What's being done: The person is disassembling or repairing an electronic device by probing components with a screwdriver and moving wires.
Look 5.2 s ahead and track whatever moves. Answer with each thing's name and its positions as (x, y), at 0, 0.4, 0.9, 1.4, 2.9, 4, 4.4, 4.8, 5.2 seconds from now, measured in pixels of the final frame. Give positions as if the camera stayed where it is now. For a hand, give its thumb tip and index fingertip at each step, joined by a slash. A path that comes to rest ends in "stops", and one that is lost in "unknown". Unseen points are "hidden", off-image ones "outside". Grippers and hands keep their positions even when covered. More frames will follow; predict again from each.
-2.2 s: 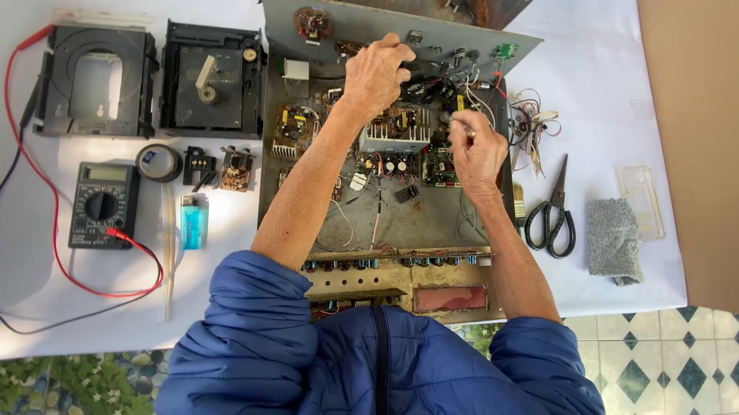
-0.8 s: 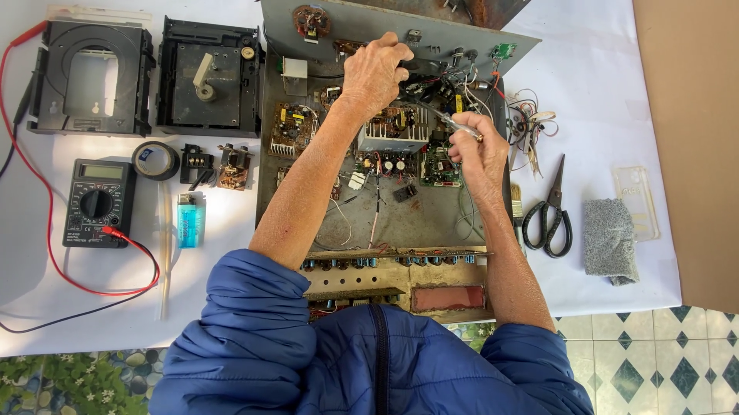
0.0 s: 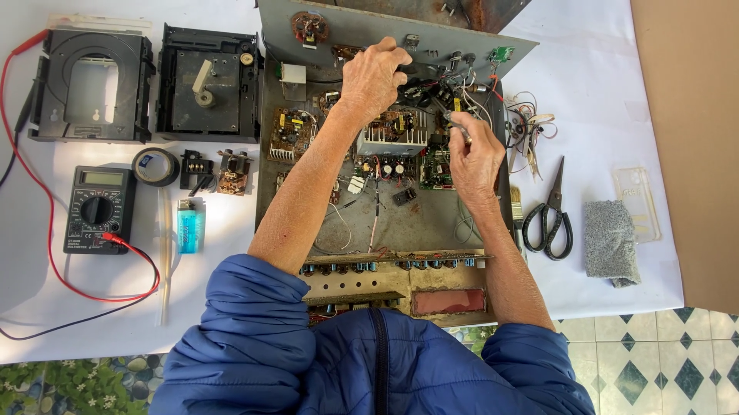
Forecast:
clear-handled tester screwdriver: (450, 118) (447, 130) (445, 123) (447, 110) (446, 105) (438, 124) (439, 127) (470, 123) (458, 119)
right hand: (457, 129)/(453, 116) (450, 131)/(445, 119) (451, 131)/(448, 117) (456, 125)/(450, 113) (446, 112)/(446, 99) (434, 121)/(431, 114) (445, 130)/(442, 121) (496, 131)/(491, 122) (486, 127)/(481, 118)

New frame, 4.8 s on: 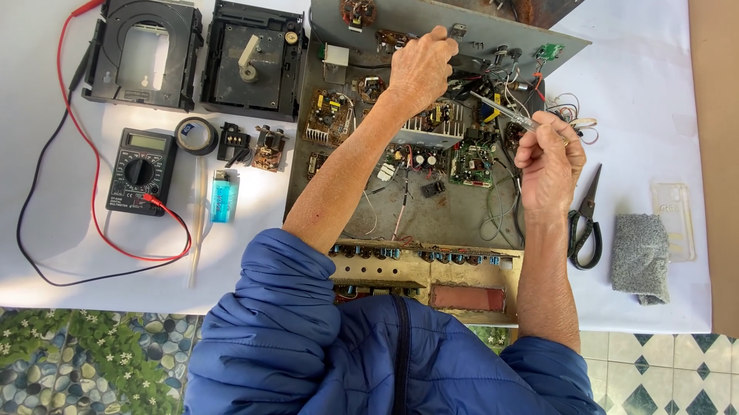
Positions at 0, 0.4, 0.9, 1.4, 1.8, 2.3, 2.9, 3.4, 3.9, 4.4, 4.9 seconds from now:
clear-handled tester screwdriver: (514, 116) (501, 112) (490, 99) (477, 113) (479, 100) (487, 110) (471, 152) (450, 74) (453, 58) (452, 63) (455, 64)
left hand: (440, 67)/(444, 62) (447, 69)/(447, 59) (429, 70)/(443, 62) (428, 73)/(441, 67) (429, 71)/(441, 67) (429, 74)/(441, 66) (364, 131)/(369, 133) (335, 151)/(336, 132) (353, 125)/(356, 100) (359, 132)/(364, 102) (395, 90)/(405, 85)
right hand: (541, 127)/(536, 118) (530, 122)/(525, 113) (490, 108)/(490, 97) (472, 110)/(469, 101) (480, 106)/(479, 97) (496, 116)/(494, 107) (466, 149)/(463, 144) (462, 80)/(455, 66) (444, 52)/(439, 60) (438, 59)/(437, 66) (446, 60)/(443, 68)

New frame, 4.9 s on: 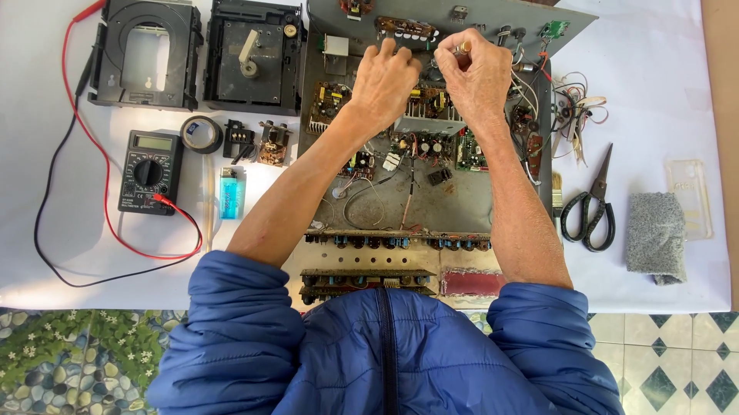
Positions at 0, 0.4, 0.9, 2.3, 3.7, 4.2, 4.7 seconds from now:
clear-handled tester screwdriver: (454, 51) (447, 53) (451, 55) (452, 57) (428, 51) (421, 64) (420, 65)
left hand: (394, 81)/(404, 75) (401, 86)/(407, 72) (402, 78)/(409, 67) (403, 79)/(409, 66) (365, 73)/(365, 60) (379, 97)/(365, 74) (371, 91)/(365, 57)
right hand: (444, 48)/(441, 56) (440, 53)/(437, 56) (441, 55)/(438, 57) (446, 57)/(442, 57) (429, 42)/(427, 48) (411, 59)/(409, 65) (418, 54)/(417, 58)

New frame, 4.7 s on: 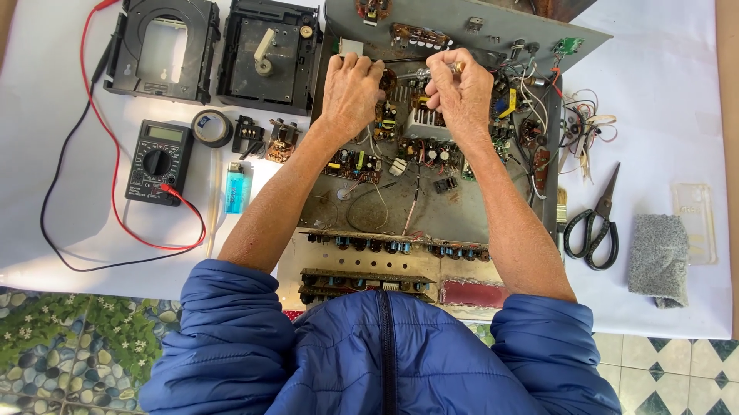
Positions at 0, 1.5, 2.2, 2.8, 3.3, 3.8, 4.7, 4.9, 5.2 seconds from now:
left hand: (382, 95)/(378, 62) (380, 97)/(383, 65) (372, 91)/(375, 70) (377, 93)/(377, 73) (370, 94)/(375, 79) stops

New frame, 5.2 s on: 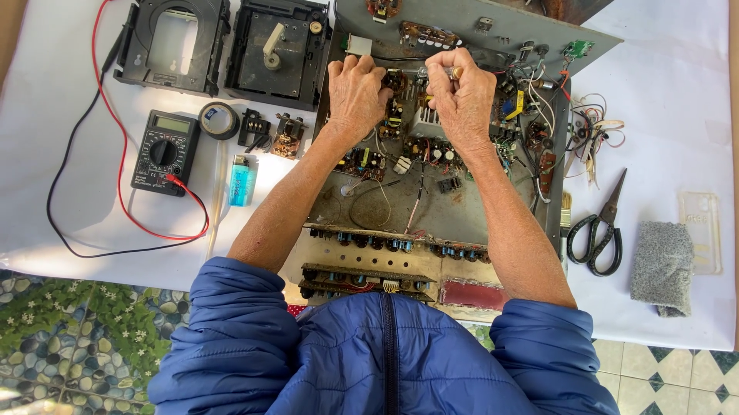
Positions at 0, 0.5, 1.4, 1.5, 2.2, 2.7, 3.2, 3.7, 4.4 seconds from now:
left hand: (388, 91)/(380, 78) (389, 92)/(380, 79) (386, 90)/(380, 80) (387, 90)/(380, 79) (389, 90)/(380, 80) (389, 90)/(378, 80) (383, 251)/(432, 262) (331, 370)/(405, 366) (245, 326)/(249, 326)

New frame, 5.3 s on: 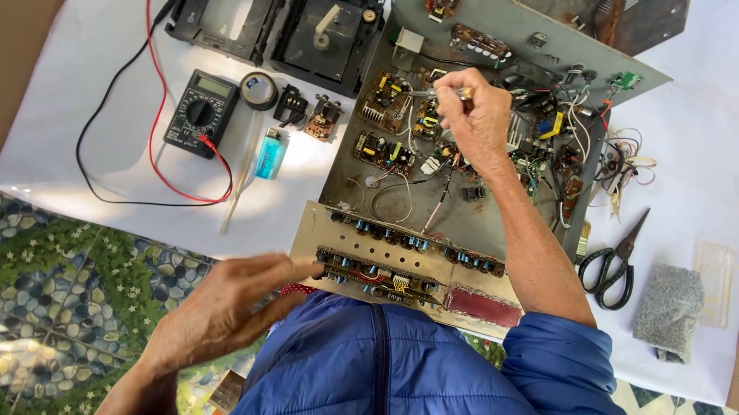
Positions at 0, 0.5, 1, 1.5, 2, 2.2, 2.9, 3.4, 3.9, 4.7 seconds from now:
clear-handled tester screwdriver: (440, 93) (435, 96) (429, 99) (472, 90) (468, 92) (488, 85) (476, 94) (477, 95) (478, 94) (490, 88)
left hand: (302, 298)/(322, 273) (369, 126)/(374, 111) (379, 108)/(364, 114) (379, 112)/(368, 114) (377, 109)/(363, 118) (396, 107)/(386, 107) (427, 122)/(427, 114) (418, 115)/(422, 115) (424, 114)/(426, 115) (426, 133)/(429, 113)
right hand: (445, 84)/(439, 86) (437, 93)/(436, 89) (431, 100)/(427, 97) (466, 83)/(462, 92) (464, 89)/(462, 98) (480, 78)/(477, 94) (471, 90)/(473, 103) (474, 91)/(474, 102) (476, 89)/(476, 101) (484, 83)/(475, 89)

